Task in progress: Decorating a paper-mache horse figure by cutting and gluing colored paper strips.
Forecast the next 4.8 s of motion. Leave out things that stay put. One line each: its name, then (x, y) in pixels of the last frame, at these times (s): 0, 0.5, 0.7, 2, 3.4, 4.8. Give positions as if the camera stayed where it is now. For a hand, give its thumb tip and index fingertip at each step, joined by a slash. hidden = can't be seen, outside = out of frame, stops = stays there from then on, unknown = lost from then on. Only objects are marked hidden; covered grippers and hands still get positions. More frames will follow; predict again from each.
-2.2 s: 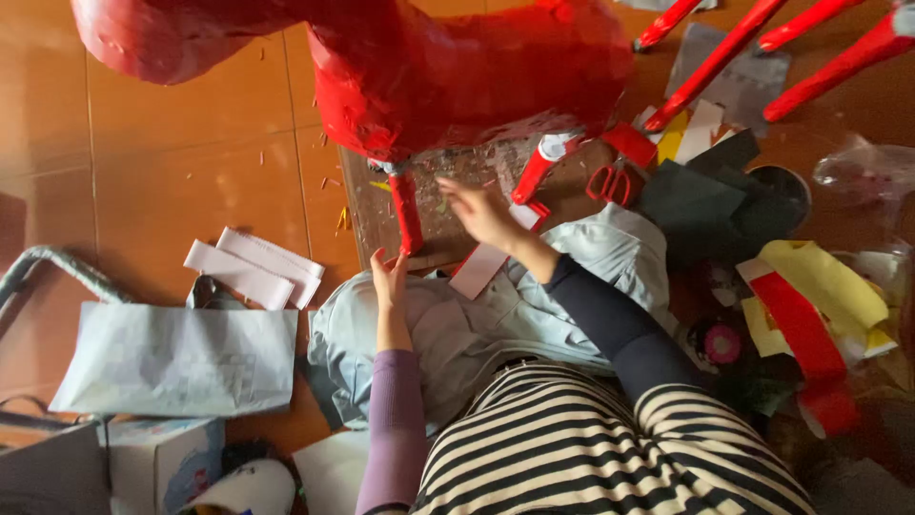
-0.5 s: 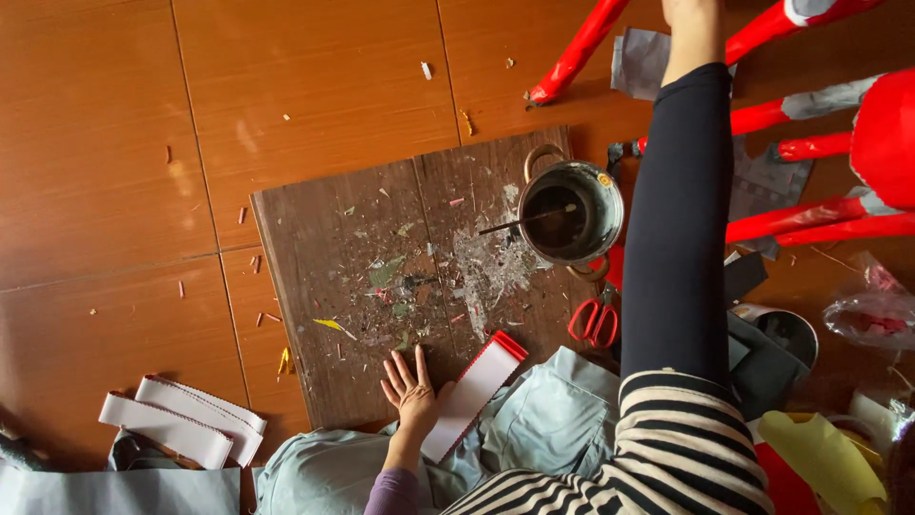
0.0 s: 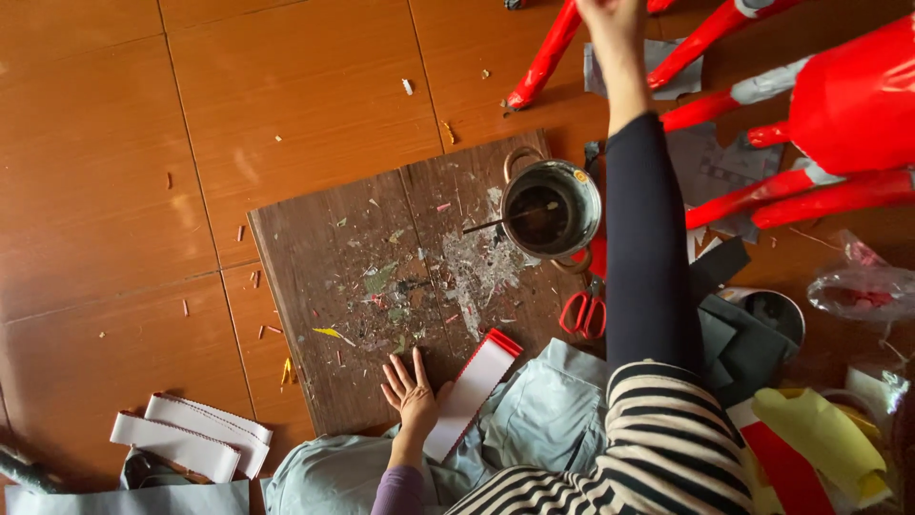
stack of red-and-white paper strips: (470, 396) (470, 396) (470, 396) (464, 392) (432, 394) (400, 435)
left hand: (453, 381)/(411, 350) (449, 375)/(409, 339) (440, 373)/(418, 346) (438, 423)/(432, 408) (426, 421)/(426, 415) (410, 429)/(412, 412)

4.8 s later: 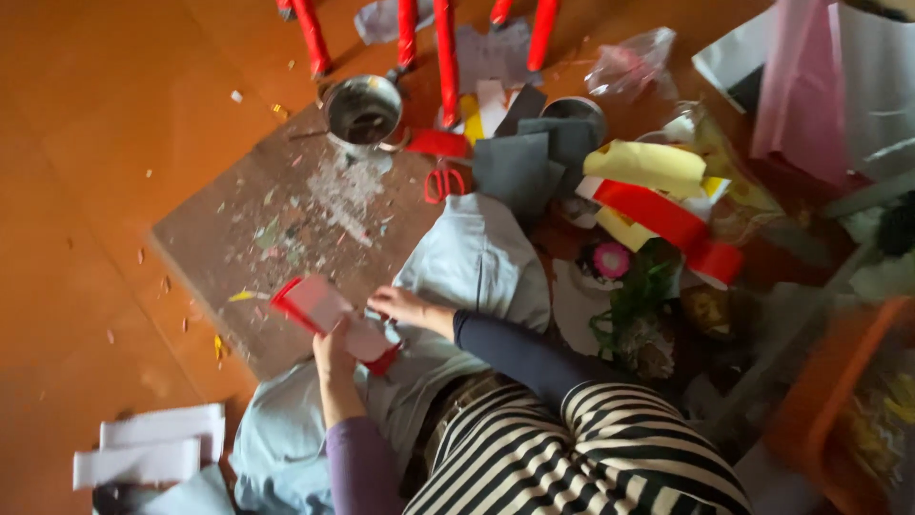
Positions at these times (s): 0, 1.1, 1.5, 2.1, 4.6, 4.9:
stack of red-and-white paper strips: (335, 323) (359, 324) (369, 334) (343, 320) (158, 434) (158, 434)
single red paper strip with pale back: hidden (351, 318) (358, 307) (370, 312) (373, 317) (369, 323)
left hand: (340, 313)/(339, 304) (356, 325)/(356, 319) (338, 318)/(348, 309) (347, 314)/(345, 309) (224, 496)/(202, 467) unknown
right hand: (365, 304)/(368, 307) (369, 330)/(369, 329) (371, 313)/(372, 317) (378, 311)/(374, 309) (383, 313)/(370, 301) (377, 320)/(366, 308)

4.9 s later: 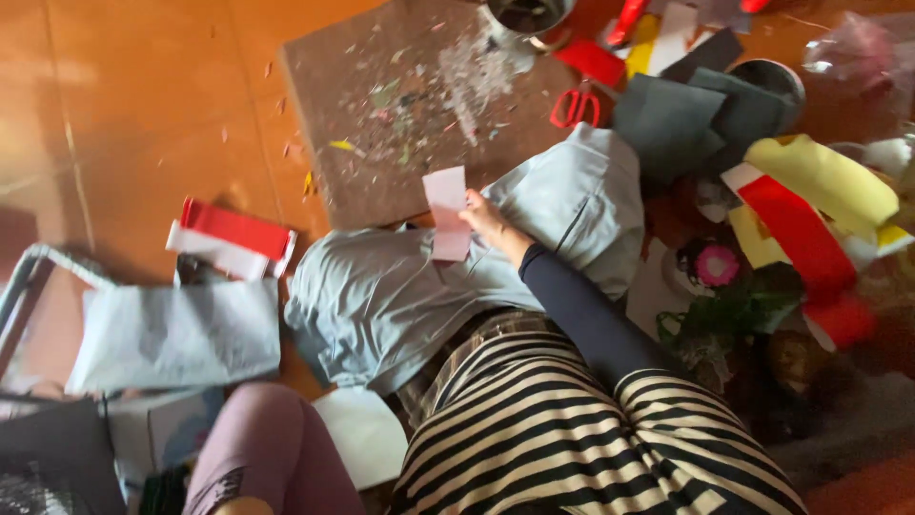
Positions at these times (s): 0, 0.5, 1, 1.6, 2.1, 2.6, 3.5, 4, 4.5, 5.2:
single red paper strip with pale back: (449, 213) (458, 216) (460, 211) (436, 261) (391, 301) (403, 304) (411, 220) (391, 233) (393, 242) (408, 247)
right hand: (457, 213)/(451, 198) (466, 214)/(458, 200) (470, 208)/(461, 194) (449, 258)/(437, 246) (426, 233)/(422, 233) (405, 246)/(407, 243) (467, 155)/(463, 158) (458, 170)/(454, 170) (472, 178)/(470, 169) (481, 198)/(464, 195)

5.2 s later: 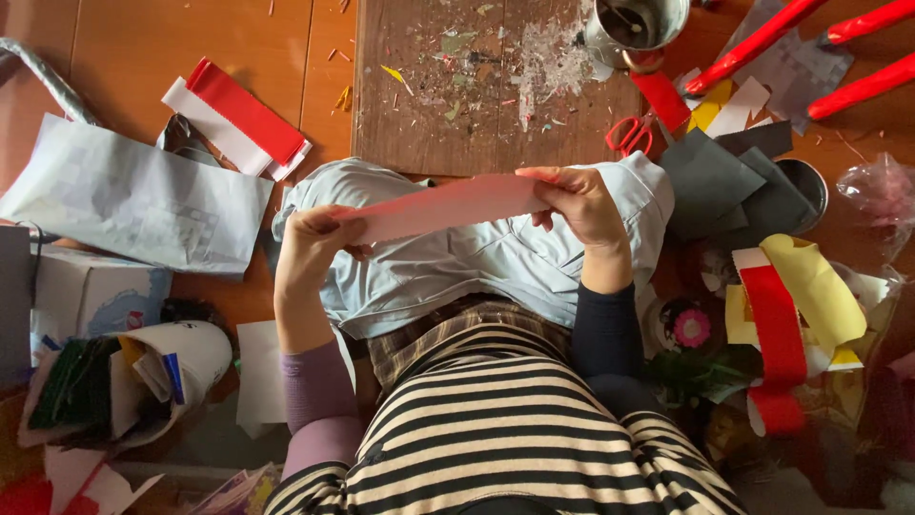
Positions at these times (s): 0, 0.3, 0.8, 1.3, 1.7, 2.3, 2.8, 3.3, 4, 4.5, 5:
single red paper strip with pale back: (446, 206) (456, 217) (471, 236) (465, 274) (466, 281) (455, 282) (475, 248) (479, 256) (496, 254) (494, 258) (477, 262)
left hand: (358, 221)/(364, 218) (354, 246)/(357, 247) (373, 274)/(366, 280) (463, 256)/(479, 238) (496, 276)/(496, 287) (482, 261)/(478, 277) (483, 215)/(490, 231) (486, 219)/(501, 232) (500, 220)/(516, 244) (502, 229)/(513, 247) (493, 230)/(501, 252)
right hand: (538, 188)/(522, 178) (547, 198)/(538, 188) (565, 212)/(553, 212) (528, 241)/(516, 246) (529, 245)/(517, 251) (537, 244)/(509, 249) (509, 219)/(488, 193) (502, 205)/(496, 216) (523, 201)/(519, 208) (522, 199)/(521, 211) (516, 197)/(514, 209)

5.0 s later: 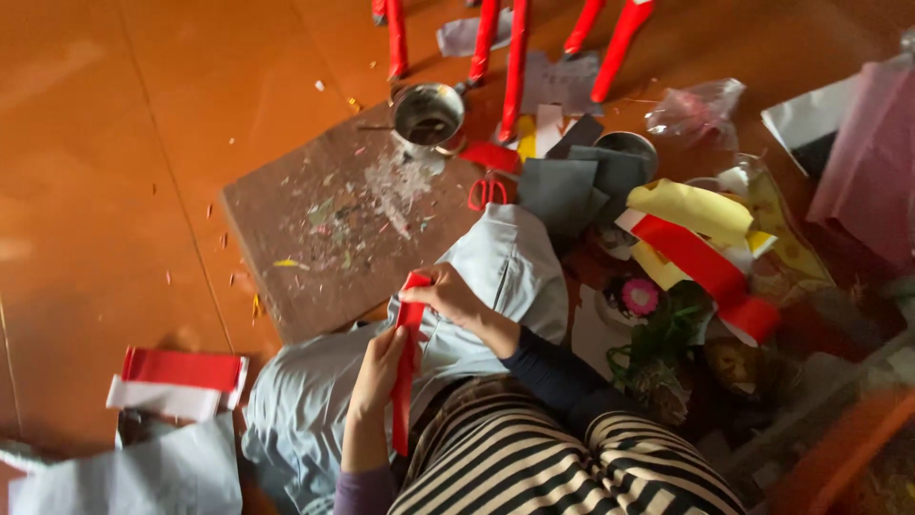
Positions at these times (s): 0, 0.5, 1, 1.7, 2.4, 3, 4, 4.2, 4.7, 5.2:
single red paper strip with pale back: (406, 360) (385, 362) (402, 347) (413, 331) (387, 314) (409, 290) (449, 248) (455, 248) (417, 280) (419, 289)
left hand: (405, 327)/(424, 339) (379, 330)/(402, 339) (398, 338)/(417, 343) (405, 348)/(423, 356) (388, 337)/(409, 342) (408, 339)/(426, 346) (423, 327)/(425, 332) (423, 331)/(428, 335) (410, 324)/(418, 329) (403, 332)/(413, 341)
right hand: (402, 293)/(408, 302) (439, 234)/(430, 255) (390, 306)/(391, 313) (414, 276)/(409, 282) (417, 277)/(409, 282) (400, 318)/(398, 319) (426, 294)/(433, 300) (430, 282)/(441, 292) (405, 312)/(408, 316) (406, 311)/(409, 314)

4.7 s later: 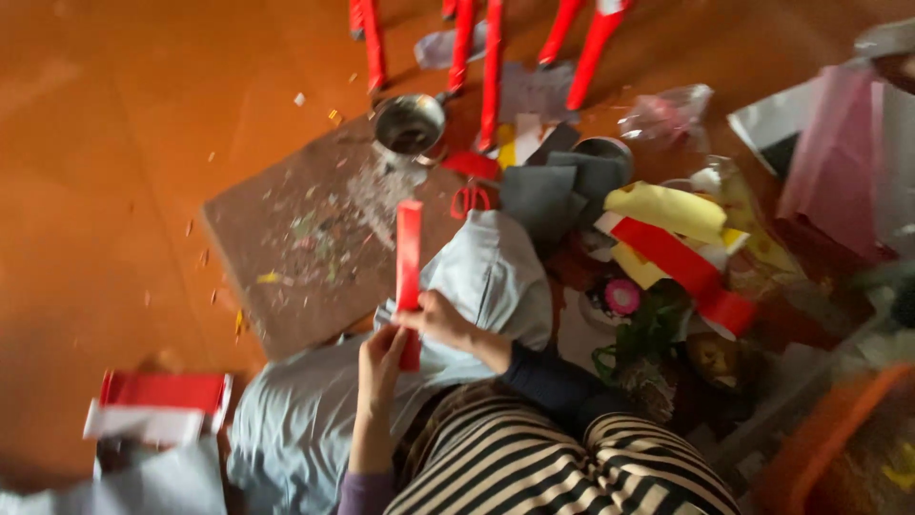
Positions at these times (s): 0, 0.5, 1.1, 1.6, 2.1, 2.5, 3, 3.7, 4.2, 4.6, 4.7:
single red paper strip with pale back: (409, 285) (411, 294) (421, 270) (408, 292) (434, 315) (396, 263) (335, 314) (348, 298) (347, 302) (340, 290) (340, 290)
red-handled scissors: (472, 197) (472, 197) (472, 197) (472, 197) (472, 197) (472, 197) (472, 197) (469, 181) (470, 170) (387, 363) (386, 366)
left hand: (403, 329)/(411, 334) (396, 338)/(407, 346) (390, 345)/(403, 344) (395, 352)/(409, 363) (409, 372)/(421, 385) (335, 336)/(360, 320) (350, 311)/(352, 307) (358, 292)/(362, 289) (348, 298)/(354, 297) (336, 296)/(350, 284) (334, 296)/(348, 284)
right hand: (398, 316)/(401, 321) (399, 315)/(402, 319) (404, 299)/(405, 301) (391, 323)/(392, 329) (439, 262)/(434, 275) (442, 230)/(438, 233) (428, 235)/(432, 238) (478, 183)/(483, 171) (484, 168)/(484, 174) (457, 356)/(439, 347) (452, 355)/(438, 351)

